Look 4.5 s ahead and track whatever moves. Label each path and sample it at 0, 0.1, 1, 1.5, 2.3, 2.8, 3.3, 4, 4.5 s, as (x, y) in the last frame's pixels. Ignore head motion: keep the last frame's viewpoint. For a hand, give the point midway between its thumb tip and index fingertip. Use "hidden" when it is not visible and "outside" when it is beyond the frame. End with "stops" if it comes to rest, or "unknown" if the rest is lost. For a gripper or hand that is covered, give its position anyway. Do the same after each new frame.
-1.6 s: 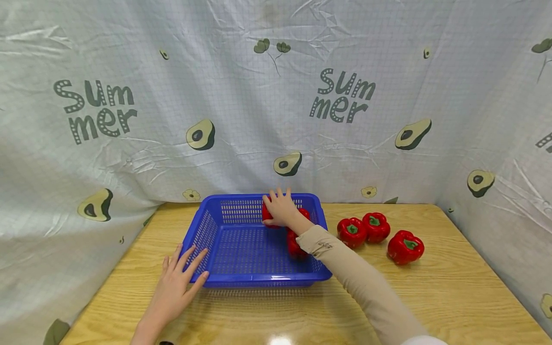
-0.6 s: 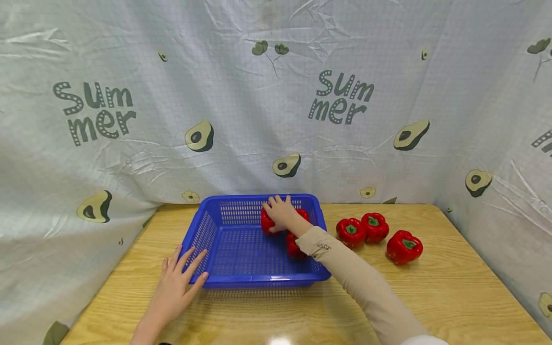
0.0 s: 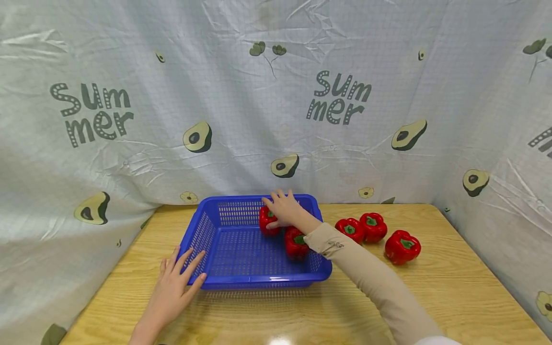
right hand: (261, 213) (262, 212) (295, 218) (326, 222) (338, 227) (337, 230) (338, 230) (337, 229) (339, 225)

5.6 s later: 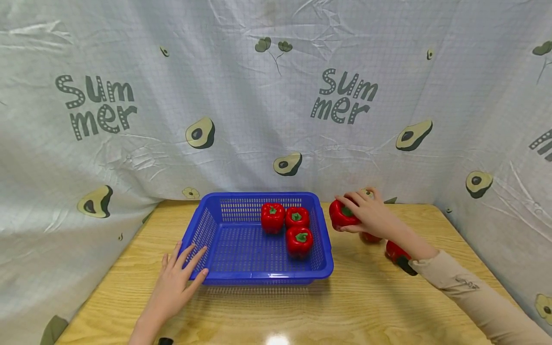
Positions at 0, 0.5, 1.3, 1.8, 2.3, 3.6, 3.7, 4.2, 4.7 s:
red bell pepper: (344, 215) (326, 210) (286, 211) (272, 216) (272, 224) (273, 237) (273, 237) (272, 240) (272, 242)
right hand: (334, 214) (315, 210) (275, 211) (261, 216) (260, 223) (261, 234) (261, 236) (260, 239) (261, 240)

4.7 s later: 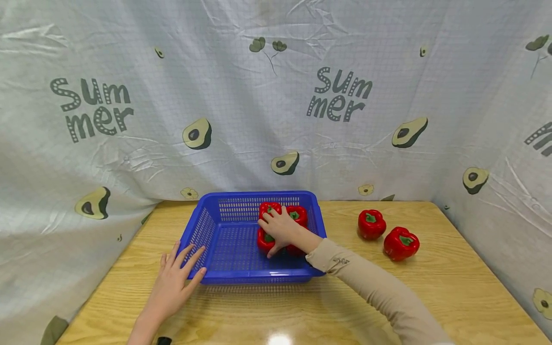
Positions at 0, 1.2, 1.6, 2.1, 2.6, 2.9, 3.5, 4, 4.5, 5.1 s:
right hand: (259, 239) (266, 231) (278, 232) (303, 233) (332, 230) (345, 225) (364, 220) (364, 216) (360, 216) (360, 220)

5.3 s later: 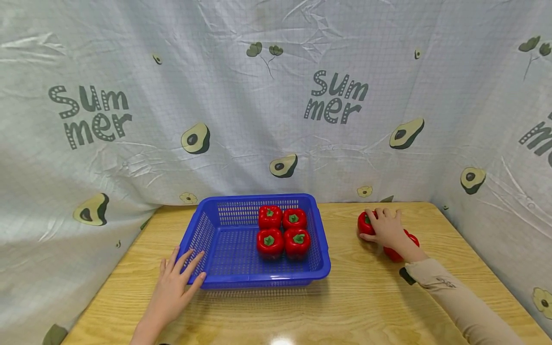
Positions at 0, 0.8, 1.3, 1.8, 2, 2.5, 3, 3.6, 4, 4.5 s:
red bell pepper: (370, 225) (368, 225) (365, 220) (361, 213) (357, 211) (328, 203) (299, 196) (274, 198) (259, 203) (244, 205)
right hand: (359, 223) (357, 223) (355, 219) (350, 211) (347, 210) (318, 204) (289, 200) (263, 200) (248, 206) (233, 206)

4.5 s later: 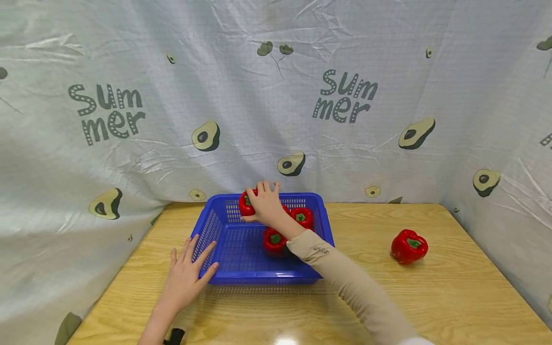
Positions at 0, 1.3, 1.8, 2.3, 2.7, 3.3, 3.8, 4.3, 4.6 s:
red bell pepper: (251, 204) (253, 216) (253, 220) stops
right hand: (240, 205) (243, 214) (243, 218) (244, 218) (249, 210) (253, 207) (269, 215) (300, 231) (327, 238)

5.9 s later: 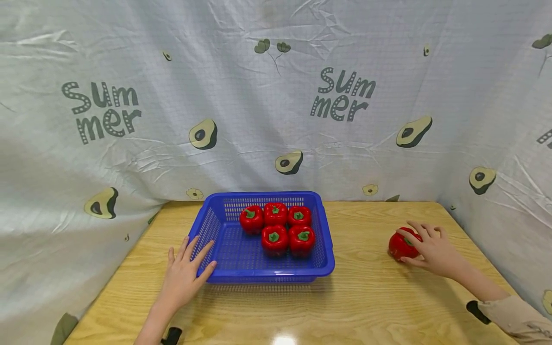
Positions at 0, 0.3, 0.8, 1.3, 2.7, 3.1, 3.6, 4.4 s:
red bell pepper: (405, 244) (405, 244) (405, 244) (404, 243) (372, 234) (355, 230) (325, 225) (277, 223)
right hand: (394, 245) (395, 245) (391, 243) (390, 241) (361, 232) (344, 232) (313, 232) (265, 228)

